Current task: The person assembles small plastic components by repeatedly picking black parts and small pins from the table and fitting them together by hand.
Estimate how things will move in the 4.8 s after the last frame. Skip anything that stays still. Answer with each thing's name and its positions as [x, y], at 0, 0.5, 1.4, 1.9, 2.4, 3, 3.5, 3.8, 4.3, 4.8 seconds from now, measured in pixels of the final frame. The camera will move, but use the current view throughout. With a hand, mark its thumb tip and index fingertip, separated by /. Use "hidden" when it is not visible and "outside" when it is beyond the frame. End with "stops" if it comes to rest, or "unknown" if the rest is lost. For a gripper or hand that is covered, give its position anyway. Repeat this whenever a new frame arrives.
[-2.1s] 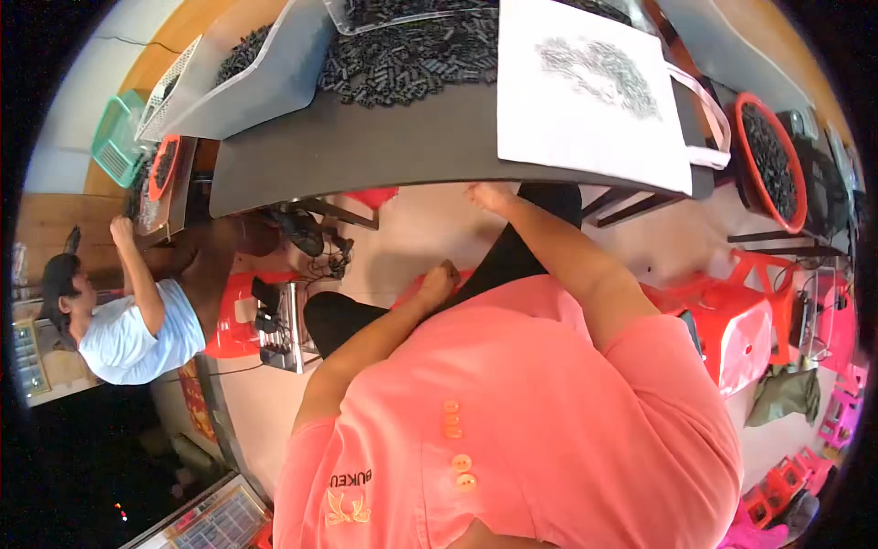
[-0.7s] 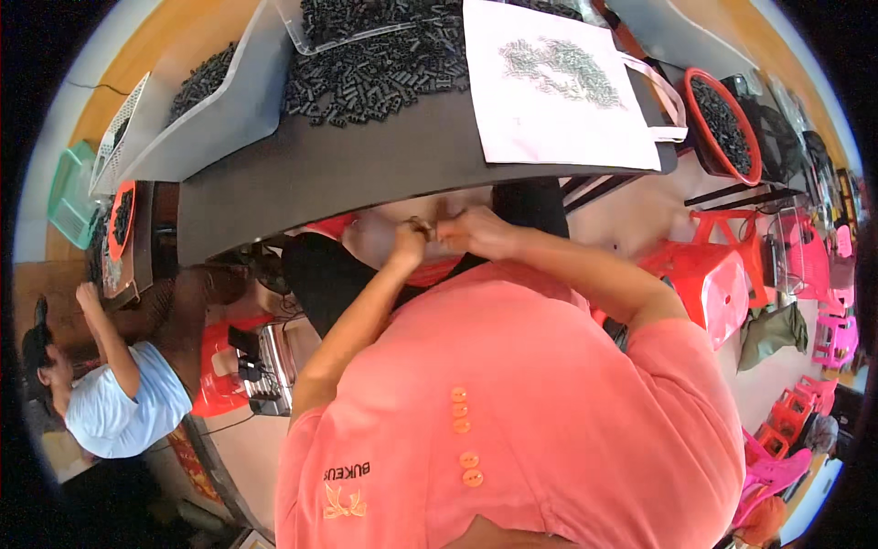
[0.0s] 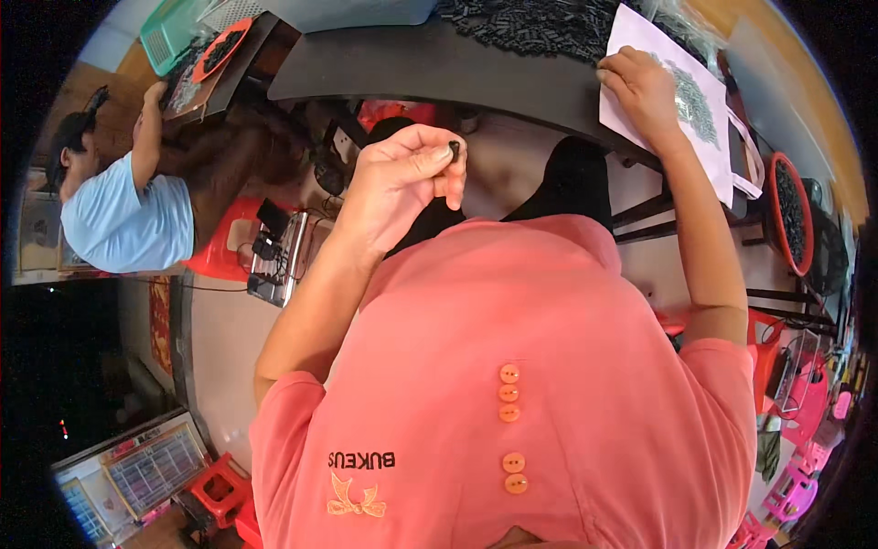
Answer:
small black plastic tube: [454, 148] [520, 97] [580, 70] [583, 70] [584, 70] [583, 71] [588, 78] stops
left hand: [442, 149]/[456, 148] [508, 96]/[524, 97] [572, 65]/[585, 70] [576, 66]/[587, 71] [578, 67]/[587, 70] [579, 70]/[583, 70] [585, 78]/[588, 76] [585, 83]/[588, 80] stops
right hand: [603, 71]/[607, 67] [634, 62]/[631, 51] [646, 101]/[643, 95] [640, 101]/[636, 91] [630, 76]/[630, 72] [592, 66]/[593, 61] [601, 72]/[594, 63] [611, 78]/[589, 60] [606, 68]/[588, 57] [606, 70]/[587, 56]

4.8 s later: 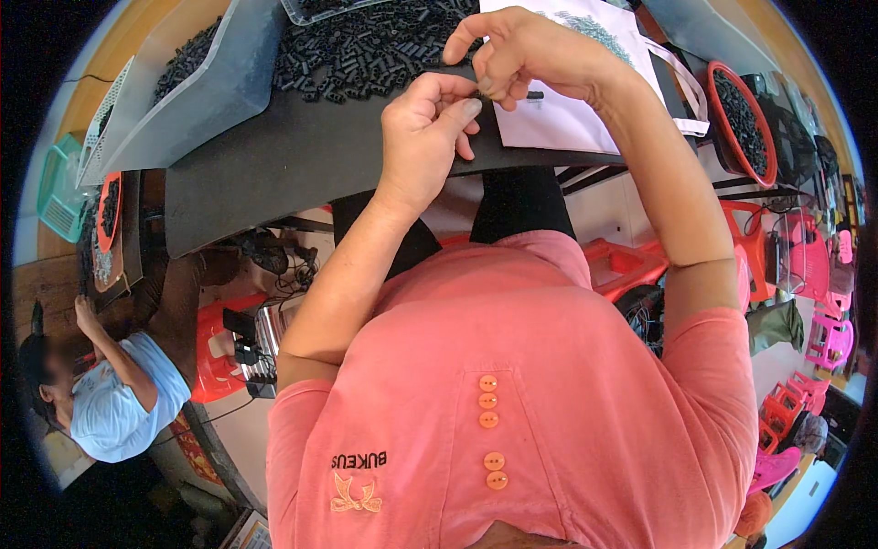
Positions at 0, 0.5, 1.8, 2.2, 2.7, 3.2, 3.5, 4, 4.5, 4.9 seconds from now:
small black plastic tube: [476, 96] [457, 81] [423, 77] [430, 78] [434, 79] [443, 83] [445, 84] [436, 85] stops
small metal pin: [479, 89] [465, 69] hidden hidden [438, 72] [444, 75] [443, 74] [441, 75] [440, 76] hidden
left hand: [476, 101]/[474, 91] [453, 85]/[456, 77] [418, 81]/[423, 73] [423, 82]/[428, 76] [431, 85]/[433, 76] [441, 88]/[442, 80] [443, 90]/[445, 83] [436, 90]/[438, 84] stops
right hand: [489, 82]/[461, 64] [476, 70]/[468, 62] [475, 82]/[464, 71] [471, 78]/[469, 69] [449, 75]/[444, 73] [453, 70]/[440, 63] [453, 73]/[442, 65] [443, 83]/[437, 68] [447, 79]/[440, 64] [431, 99]/[420, 83]

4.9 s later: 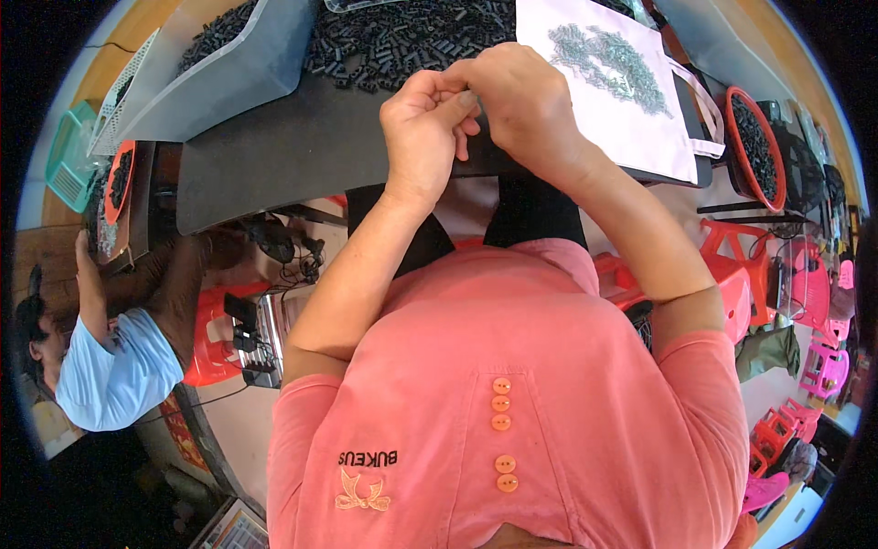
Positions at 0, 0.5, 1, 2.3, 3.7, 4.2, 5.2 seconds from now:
small black plastic tube: hidden hidden hidden hidden hidden [566, 102] [540, 76]
left hand: [469, 91]/[469, 88] [461, 84]/[463, 81] [466, 82]/[478, 87] [570, 92]/[581, 22] [777, 174]/[739, 31] [554, 104]/[556, 95] [538, 85]/[533, 80]
right hand: [465, 98]/[457, 81] [483, 95]/[480, 55] [477, 95]/[483, 74] [610, 60]/[617, 51] unknown

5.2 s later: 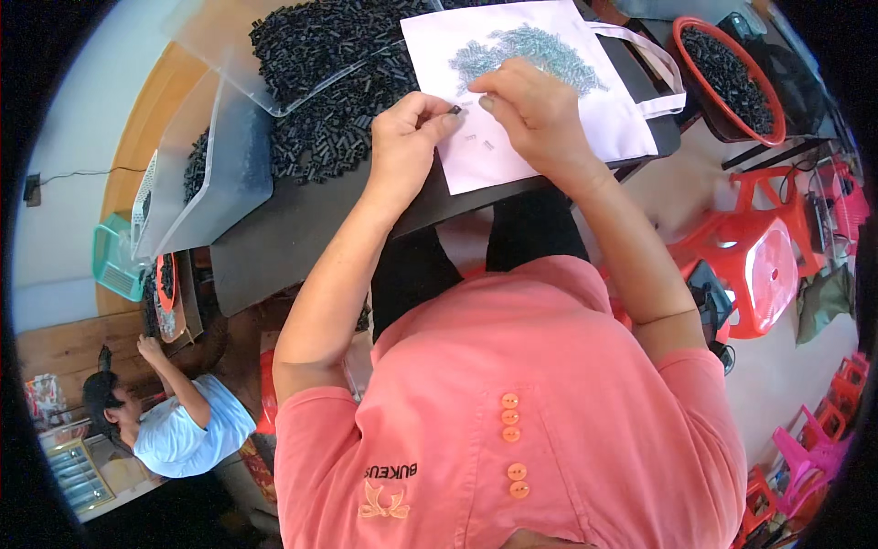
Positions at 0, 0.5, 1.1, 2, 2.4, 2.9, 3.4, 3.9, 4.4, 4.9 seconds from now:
small black plastic tube: [454, 110] [469, 110] [396, 133] [396, 147] [394, 152] [390, 153] [391, 153] [385, 157] [367, 153] [349, 178]
left hand: [455, 120]/[450, 116] [458, 109]/[463, 113] [394, 134]/[400, 130] [402, 153]/[402, 147] [398, 157]/[396, 153] [393, 157]/[391, 155] [391, 160]/[387, 158] [387, 159]/[384, 159] [368, 157]/[369, 151] [352, 183]/[348, 177]
right hand: [492, 99]/[481, 85] [476, 114]/[462, 105] [485, 126]/[480, 119] [404, 144]/[393, 138] [394, 148]/[390, 143] [386, 143]/[381, 133] [386, 141]/[369, 124] [389, 144]/[374, 132] [475, 137]/[472, 124] [506, 136]/[498, 126]

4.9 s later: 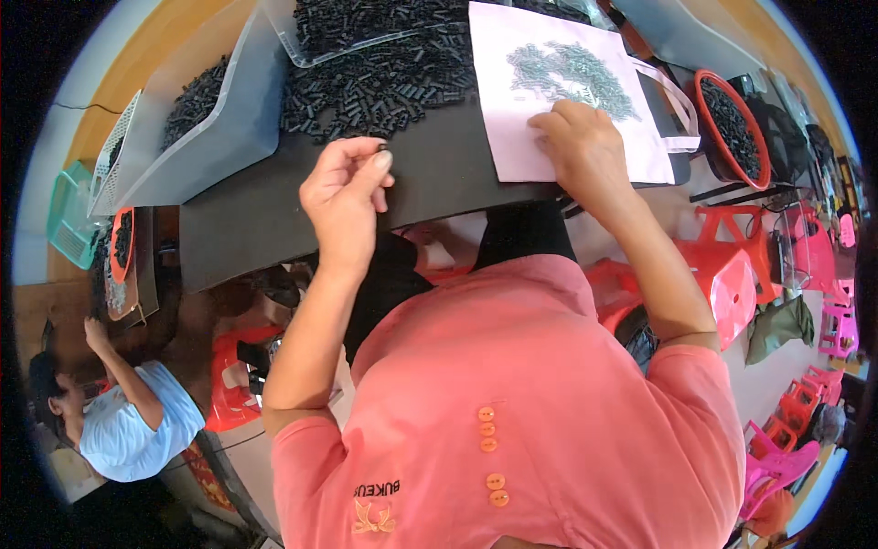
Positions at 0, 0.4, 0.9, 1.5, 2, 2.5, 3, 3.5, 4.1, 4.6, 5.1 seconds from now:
small black plastic tube: [383, 147] [365, 154] [368, 156] [376, 157] [374, 158] [374, 154] [377, 151] [422, 112] [421, 121] stops
left hand: [385, 153]/[382, 145] [366, 160]/[363, 150] [367, 163]/[366, 151] [379, 162]/[375, 153] [377, 163]/[373, 154] [377, 159]/[374, 151] [380, 158]/[376, 148] [421, 117]/[419, 110] [424, 126]/[422, 120] stops
right hand: [547, 139]/[542, 129] [560, 136]/[552, 125] [551, 136]/[543, 132] [479, 96]/[476, 87] [537, 133]/[525, 127] [524, 128]/[518, 119] [525, 119]/[518, 113] [432, 97]/[421, 97] [429, 109]/[420, 99] [430, 118]/[413, 107] [428, 112]/[414, 98]

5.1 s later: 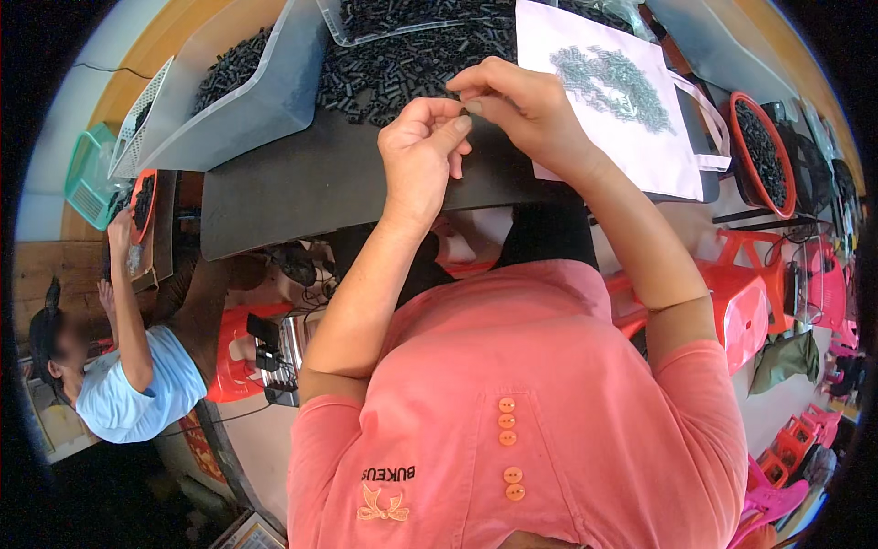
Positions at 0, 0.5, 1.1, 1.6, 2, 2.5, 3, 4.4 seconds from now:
left hand: [464, 117]/[463, 110] [461, 115]/[461, 107] [461, 116]/[460, 112] [461, 110]/[464, 106] [471, 120]/[476, 129] [364, 52]/[368, 55] [457, 81]/[463, 69] [518, 103]/[519, 98]
right hand: [473, 101]/[461, 85] [471, 103]/[473, 95] [471, 115]/[469, 106] [468, 125]/[468, 99] [470, 139]/[488, 134] [514, 97]/[526, 67] [578, 98]/[578, 89] [565, 103]/[563, 97]

